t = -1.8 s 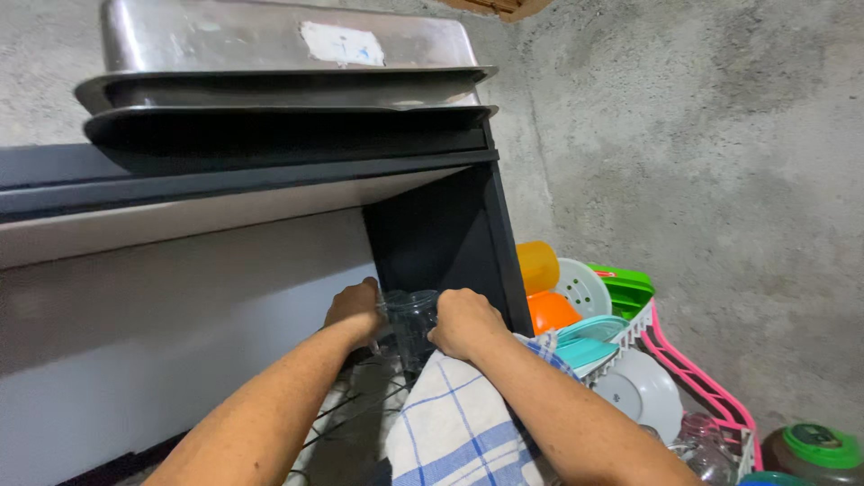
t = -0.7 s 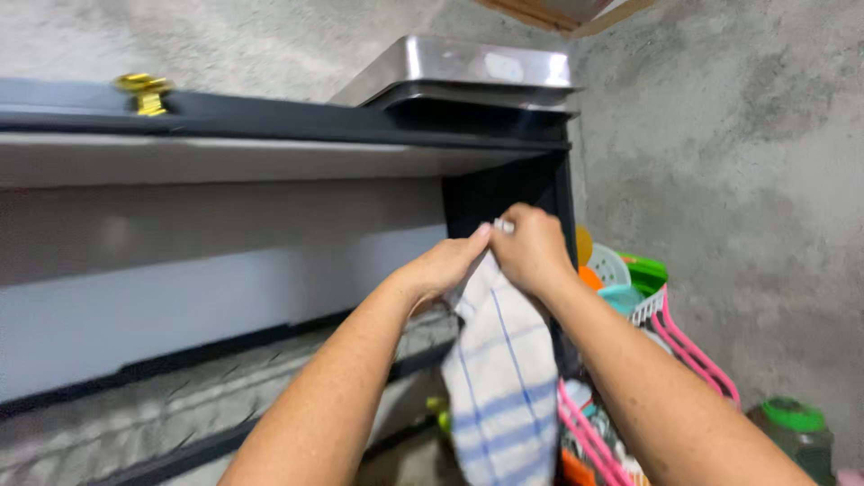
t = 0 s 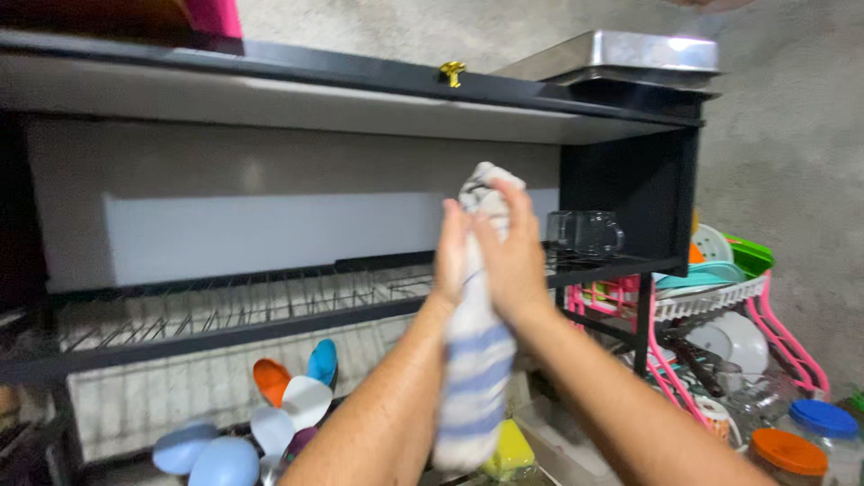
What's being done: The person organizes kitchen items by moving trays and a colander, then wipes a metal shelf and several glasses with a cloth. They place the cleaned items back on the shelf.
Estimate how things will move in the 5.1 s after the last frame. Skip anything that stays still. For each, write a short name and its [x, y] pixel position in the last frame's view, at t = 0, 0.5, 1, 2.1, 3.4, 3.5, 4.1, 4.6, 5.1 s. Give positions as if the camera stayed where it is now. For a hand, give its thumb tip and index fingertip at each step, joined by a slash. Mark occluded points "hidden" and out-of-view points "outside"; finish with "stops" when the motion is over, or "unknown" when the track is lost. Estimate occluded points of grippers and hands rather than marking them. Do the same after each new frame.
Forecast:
white dish towel with blue checks: [477, 331] [442, 398] outside outside outside outside outside outside outside
clear glass mug: hidden hidden hidden outside outside outside outside outside [474, 466]
left hand: [452, 196]/[514, 202] [409, 231]/[468, 252] [351, 439]/[415, 471] outside outside outside [544, 414]/[546, 415] [521, 397]/[535, 413] [479, 373]/[504, 407]
right hand: [482, 221]/[498, 187] [441, 261]/[461, 253] [415, 408]/[452, 406] outside outside outside outside outside/[474, 448] outside/[433, 465]

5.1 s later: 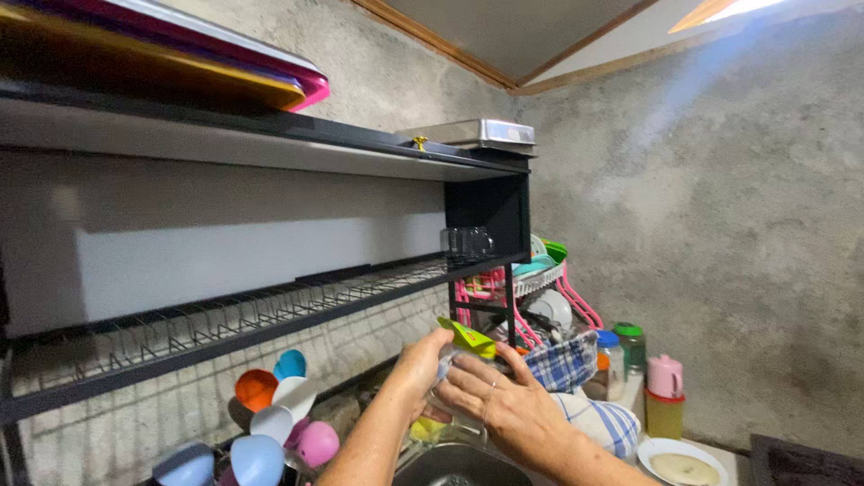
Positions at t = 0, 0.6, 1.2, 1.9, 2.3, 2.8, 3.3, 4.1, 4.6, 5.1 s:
white dish towel with blue checks: [578, 394] [506, 416] [559, 366] [548, 350] [582, 297] [553, 280] [536, 287] [552, 293] [563, 295] [517, 273]
clear glass mug: [459, 385] [487, 345] [486, 343] [521, 279] [530, 231] [506, 233] [496, 245] [501, 248] [487, 252] [491, 247]
left hand: [449, 332]/[461, 354] [458, 315]/[474, 293] [460, 298]/[481, 313] [525, 274]/[507, 270] [535, 231]/[511, 214] [510, 232]/[486, 204] [490, 240]/[469, 223] [495, 255]/[474, 231] [476, 258]/[454, 238] [497, 218]/[514, 227]
right hand: [475, 412]/[443, 383] [479, 394]/[457, 331] [486, 391]/[471, 348] [533, 288]/[517, 288] [556, 257]/[545, 259] [522, 238]/[522, 243] [508, 244]/[512, 247] [516, 261]/[513, 248] [526, 265]/[524, 253] [529, 214]/[526, 216]

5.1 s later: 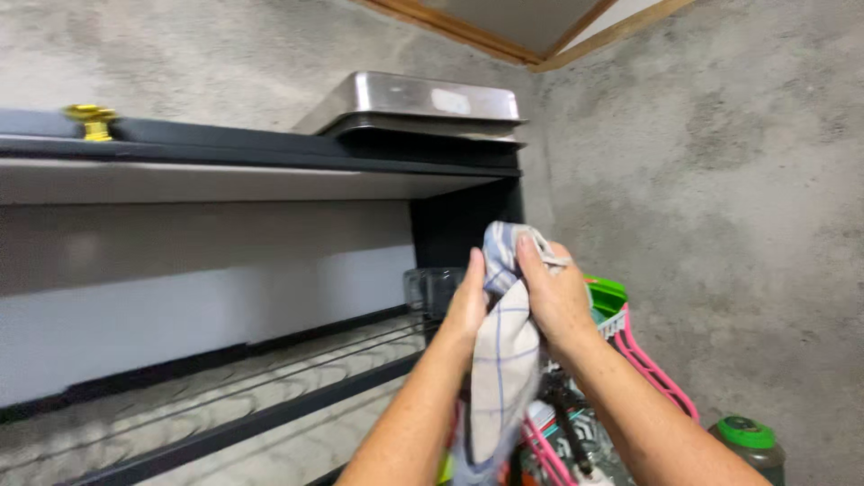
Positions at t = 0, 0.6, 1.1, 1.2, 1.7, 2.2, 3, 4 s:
white dish towel with blue checks: [504, 351] outside outside outside hidden hidden hidden hidden
left hand: [474, 252]/[510, 262] [228, 421]/[336, 403] outside outside outside outside unknown
right hand: [510, 249]/[511, 250] [281, 393]/[308, 371] outside outside outside unknown

